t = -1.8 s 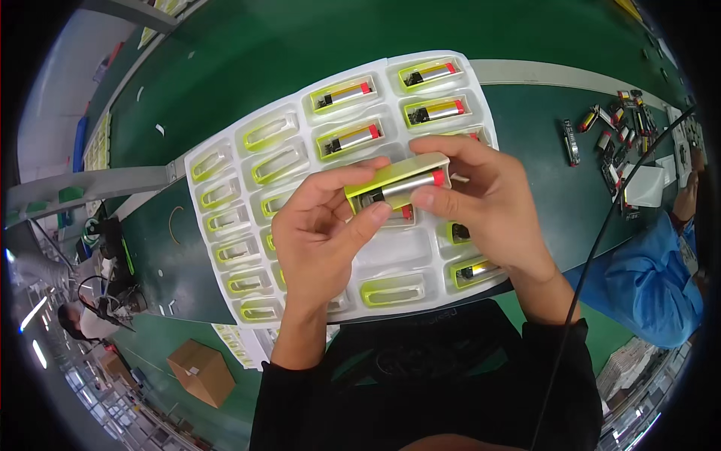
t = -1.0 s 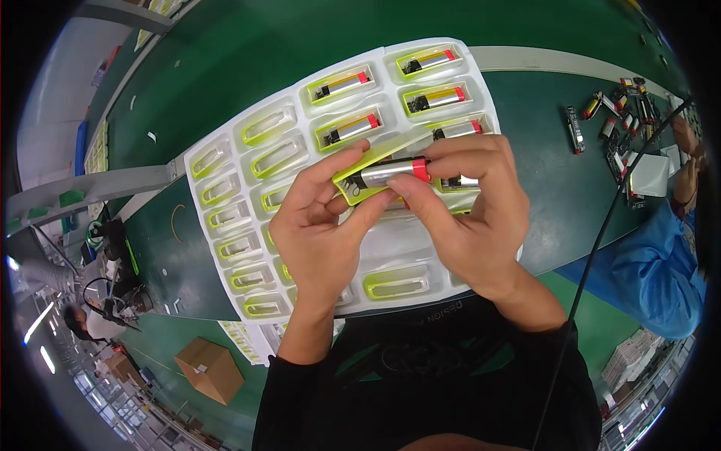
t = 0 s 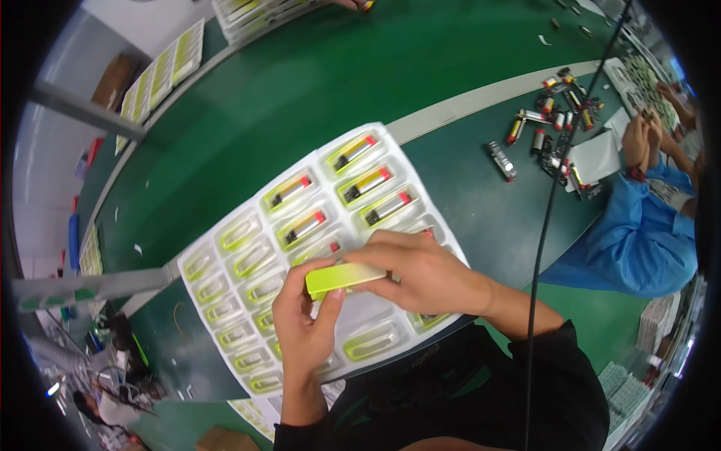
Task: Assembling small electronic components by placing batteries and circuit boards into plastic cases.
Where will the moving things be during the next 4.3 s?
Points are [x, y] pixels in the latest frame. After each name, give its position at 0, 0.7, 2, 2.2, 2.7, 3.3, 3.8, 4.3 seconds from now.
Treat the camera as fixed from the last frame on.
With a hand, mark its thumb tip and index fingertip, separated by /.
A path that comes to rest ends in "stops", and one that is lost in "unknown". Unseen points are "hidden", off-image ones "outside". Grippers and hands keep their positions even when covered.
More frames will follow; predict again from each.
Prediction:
yellow-green translucent plastic case: [345, 277] [338, 271] [362, 300] [351, 263] [336, 278] [336, 295] [343, 293] [338, 302]
red-tipped battery with circuit board: hidden hidden hidden hidden [337, 269] [337, 287] [345, 284] [335, 291]
left hand: [338, 286]/[328, 258] [336, 279]/[319, 260] [362, 310]/[358, 288] [345, 275]/[342, 252] [327, 287]/[279, 270] [337, 280]/[299, 262] [338, 299]/[293, 278] [338, 282]/[312, 247]
right hand: [363, 288]/[350, 259] [361, 274]/[339, 244] [397, 295]/[379, 274] [385, 262]/[362, 238] [382, 265]/[379, 248] [383, 300]/[390, 293] [385, 282]/[387, 262] [365, 333]/[369, 312]

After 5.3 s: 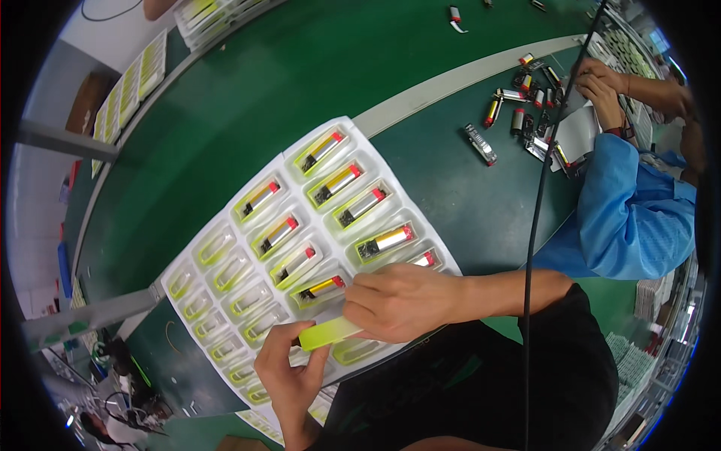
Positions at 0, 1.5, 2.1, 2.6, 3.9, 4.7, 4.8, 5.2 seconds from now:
yellow-green translucent plastic case: [331, 331] [343, 323] stops
yellow-green translucent plastic case: [358, 350] [283, 321] [280, 294] [324, 293] [318, 283] [320, 298] [319, 313] [349, 369]
red-tipped battery with circuit board: hidden [365, 265] [348, 237] [335, 297] [332, 285] [328, 305] [332, 311] [347, 329]
left hand: [326, 337]/[309, 323] [269, 346]/[255, 299] [300, 318]/[268, 271] [342, 313]/[313, 270] [326, 297]/[312, 266] [312, 303]/[306, 284] [312, 318]/[306, 299] [352, 374]/[342, 351]
right hand: [360, 335]/[371, 312] [368, 285]/[340, 257] [363, 248]/[336, 231] [360, 308]/[335, 285] [337, 283]/[323, 247] [337, 294]/[321, 270] [345, 310]/[328, 290] [380, 369]/[357, 344]

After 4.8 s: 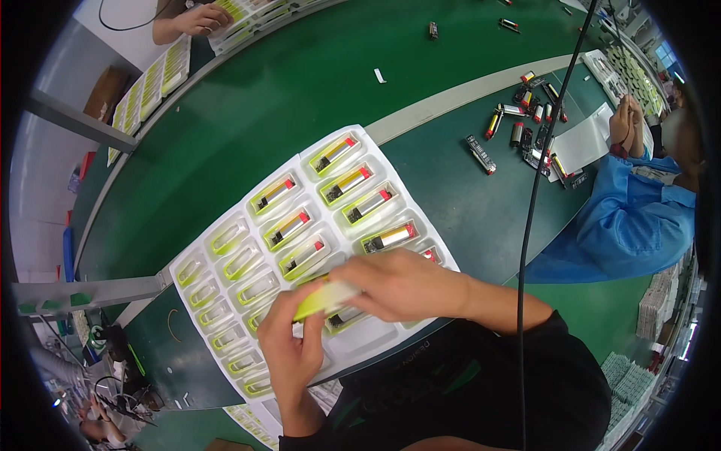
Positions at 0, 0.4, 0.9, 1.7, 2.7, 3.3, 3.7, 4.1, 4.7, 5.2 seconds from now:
yellow-green translucent plastic case: [324, 297] [349, 357] [360, 340] stops
red-tipped battery with circuit board: [337, 296] [349, 318] [363, 339] stops
yellow-green translucent plastic case: [228, 237] [228, 237] [228, 237] [220, 235] [302, 254] [321, 259] [334, 264] [326, 263] [317, 263] [297, 282]
red-tipped battery with circuit board: [433, 30] hidden hidden [387, 47] [292, 238] [281, 268] [277, 277] [268, 275] [271, 260] [270, 245]
left hand: [317, 304]/[313, 285] [351, 367]/[344, 341] [353, 353]/[342, 342] [223, 250]/[210, 229] [315, 282]/[285, 244] [324, 282]/[299, 248] [334, 285]/[315, 252] [329, 283]/[309, 251] [322, 283]/[298, 248] [292, 292]/[281, 260]
right hand: [350, 297]/[335, 276] [379, 360]/[359, 332] [404, 115]/[402, 107] [393, 49]/[386, 37] [353, 240]/[335, 197] [348, 265]/[339, 235] [358, 272]/[332, 253] [352, 266]/[323, 249] [352, 261]/[328, 244] [353, 254]/[329, 233]

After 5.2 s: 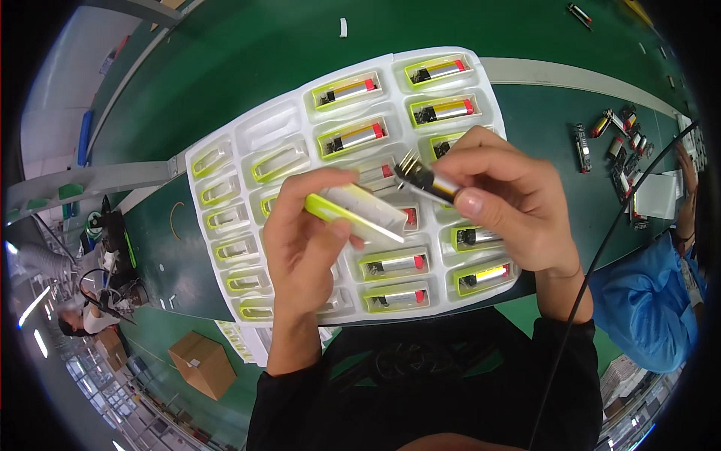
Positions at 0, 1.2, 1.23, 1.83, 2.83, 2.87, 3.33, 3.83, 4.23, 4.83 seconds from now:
yellow-green translucent plastic case: [356, 213] [392, 224] [393, 224] [388, 209] [370, 185] [370, 185] [375, 181] [370, 181] [367, 186] [380, 195]
red-tipped battery with circuit board: [433, 182] [399, 226] [399, 225] [391, 210] [379, 193] [379, 193] [381, 187] [377, 187] [375, 187] [395, 197]
left hand: [344, 224]/[343, 177] [399, 248]/[389, 196] [399, 248]/[390, 197] [392, 235]/[384, 181] [367, 214]/[355, 173] [369, 215]/[356, 174] [375, 207]/[360, 168] [373, 200]/[351, 163] [369, 207]/[345, 156] [376, 208]/[358, 162]
right hand: [456, 209]/[434, 169] [442, 244]/[421, 207] [442, 243]/[421, 207] [434, 221]/[417, 204] [418, 202]/[435, 174] [416, 202]/[434, 172] [406, 191]/[422, 140] [409, 190]/[415, 170] [403, 190]/[405, 173] [405, 201]/[405, 167]

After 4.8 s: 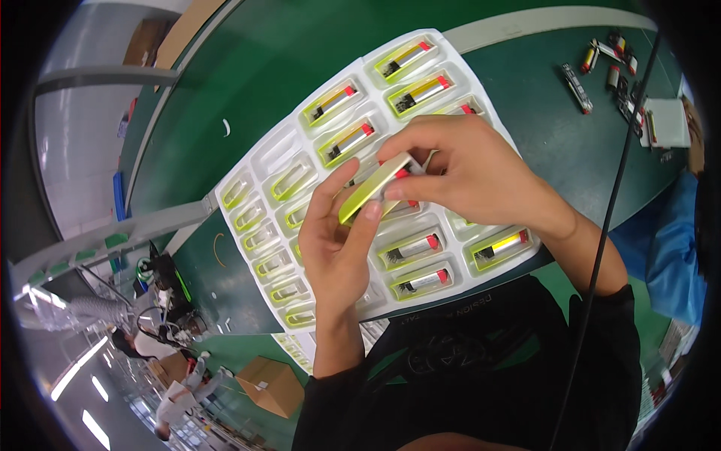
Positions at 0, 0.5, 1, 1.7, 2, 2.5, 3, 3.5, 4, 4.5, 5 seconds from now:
yellow-green translucent plastic case: [376, 188] [383, 177] [383, 182] [384, 249] [352, 221] [355, 134] [260, 146] [276, 155] stops
red-tipped battery with circuit board: [390, 187] hidden hidden [377, 234] [348, 212] [298, 173] [262, 146] [281, 156] stops
yellow-green translucent plastic case: [292, 179] [292, 179] [292, 179] [292, 179] [292, 179] [292, 179] [292, 179] [292, 179] [290, 183] [337, 185] [366, 188]
red-tipped battery with circuit board: hidden outside outside outside outside outside outside outside [445, 50] [382, 167] [375, 179]
left hand: [375, 201]/[352, 165] [376, 180]/[359, 160] [364, 192]/[351, 166] [363, 260]/[347, 239] [344, 239]/[318, 215] [363, 166]/[346, 127] [257, 154]/[258, 130] [275, 151]/[271, 136] [287, 199]/[279, 174] [326, 224]/[322, 175] [375, 229]/[354, 166]
right hand: [398, 188]/[392, 157] [401, 178]/[402, 155] [399, 183]/[396, 161] [422, 242]/[400, 216] [398, 209]/[368, 195] [375, 171]/[367, 163] [466, 56]/[470, 46] outside [471, 49]/[425, 44] [411, 196]/[389, 148] [426, 188]/[403, 154]

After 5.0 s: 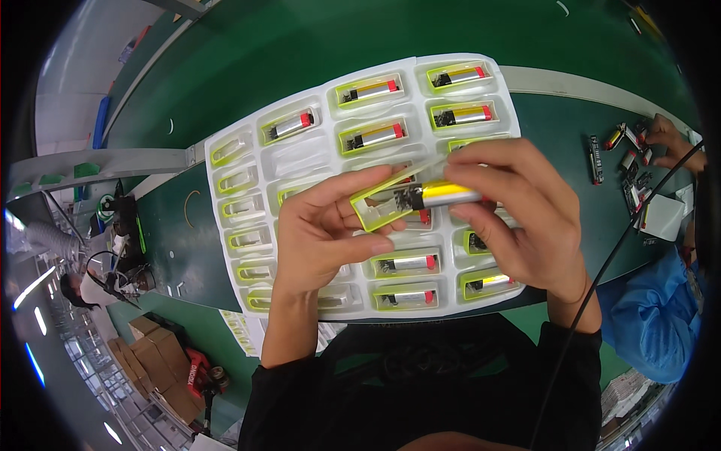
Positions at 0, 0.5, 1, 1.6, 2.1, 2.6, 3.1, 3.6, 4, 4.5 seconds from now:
yellow-green translucent plastic case: [397, 193] [410, 209] [401, 199] [385, 178] [393, 192] [396, 187] [400, 194] [405, 194] [410, 196] [420, 210]
red-tipped battery with circuit board: [439, 195] [416, 209] [403, 199] [403, 183] [407, 187] [405, 186] [401, 193] [405, 211] hidden hidden
left hand: [390, 237]/[383, 164] [405, 238]/[403, 177] [399, 230]/[393, 170] [380, 207]/[368, 157] [388, 226]/[377, 167] [392, 222]/[380, 163] [395, 225]/[386, 169] [380, 205]/[382, 178] [384, 204]/[386, 182] [389, 215]/[397, 191]
right hand: [456, 211]/[454, 174] [454, 227]/[432, 194] [444, 205]/[435, 180] [424, 199]/[434, 161] [434, 197]/[439, 156] [430, 197]/[446, 175] [422, 183]/[427, 153] [415, 208]/[414, 177] [424, 207]/[419, 175] [434, 219]/[426, 189]

